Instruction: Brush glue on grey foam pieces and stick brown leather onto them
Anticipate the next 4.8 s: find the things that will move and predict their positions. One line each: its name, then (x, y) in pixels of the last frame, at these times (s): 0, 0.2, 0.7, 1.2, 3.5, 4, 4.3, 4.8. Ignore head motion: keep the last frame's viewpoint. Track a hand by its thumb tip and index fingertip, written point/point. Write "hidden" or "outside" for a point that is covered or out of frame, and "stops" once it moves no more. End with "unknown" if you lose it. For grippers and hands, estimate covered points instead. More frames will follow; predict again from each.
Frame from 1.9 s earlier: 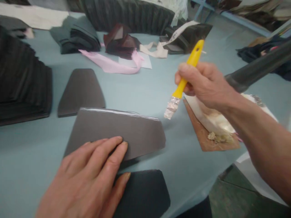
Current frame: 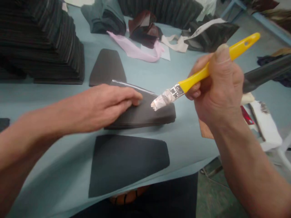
yellow-handled glue brush: (200, 75) (174, 86) (114, 89) (110, 87) (195, 84) (209, 87) (198, 82) (161, 79)
tapered grey foam piece: (139, 108) (135, 109) (133, 114) (133, 114) hidden hidden hidden (137, 105)
left hand: (137, 132)/(134, 127) (125, 120)/(121, 121) (115, 50)/(140, 94) (115, 45)/(145, 89) unknown
right hand: (209, 40)/(192, 74) (174, 56)/(164, 84) (85, 61)/(110, 89) (82, 74)/(106, 92) (182, 79)/(178, 94) (207, 78)/(192, 97) (190, 77)/(181, 93) (143, 72)/(149, 92)

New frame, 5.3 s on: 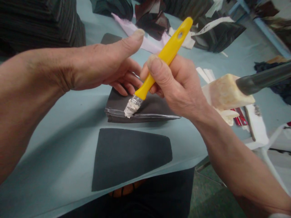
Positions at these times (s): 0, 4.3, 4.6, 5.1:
yellow-handled glue brush: (157, 68) (258, 96) (251, 105) (238, 116)
tapered grey foam piece: (143, 103) (151, 98) (152, 100) (151, 97)
left hand: (138, 31)/(146, 88) (139, 100)/(139, 95) (147, 122)/(142, 96) (141, 118)/(142, 97)
right hand: (142, 58)/(144, 85) (275, 80)/(243, 90) (259, 95)/(231, 97) (243, 111)/(222, 109)

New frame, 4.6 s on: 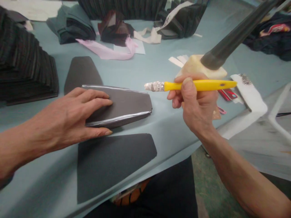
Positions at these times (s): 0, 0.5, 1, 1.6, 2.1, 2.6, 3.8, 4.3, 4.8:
yellow-handled glue brush: (187, 86) (184, 99) (189, 106) (195, 116) (195, 115) (196, 117) hidden hidden hidden
left hand: (109, 129)/(111, 104) (106, 126)/(111, 106) (105, 126)/(110, 112) (105, 126)/(107, 114) (105, 123)/(103, 114) (104, 121)/(103, 113) unknown
right hand: (185, 77)/(174, 84) (183, 94)/(174, 96) (187, 102)/(177, 103) (192, 112)/(181, 111) stops

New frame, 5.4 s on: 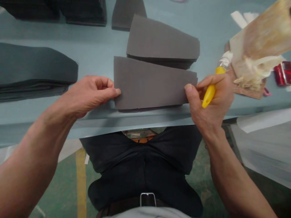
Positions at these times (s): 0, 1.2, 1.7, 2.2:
yellow-handled glue brush: (217, 79) (204, 83) (211, 81) (208, 84)
tapered grey foam piece: (152, 84) (150, 91) stops
left hand: (120, 93)/(110, 97) (123, 98)/(116, 102) (120, 96)/(112, 100) (122, 98)/(115, 103)
right hand: (187, 86)/(198, 88) (182, 88)/(190, 91) (186, 88)/(194, 92) (185, 91)/(193, 94)

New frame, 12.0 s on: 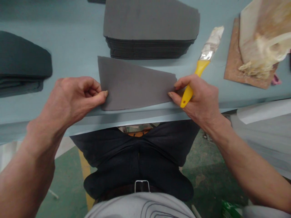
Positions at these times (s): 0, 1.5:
yellow-handled glue brush: (201, 67) (198, 73)

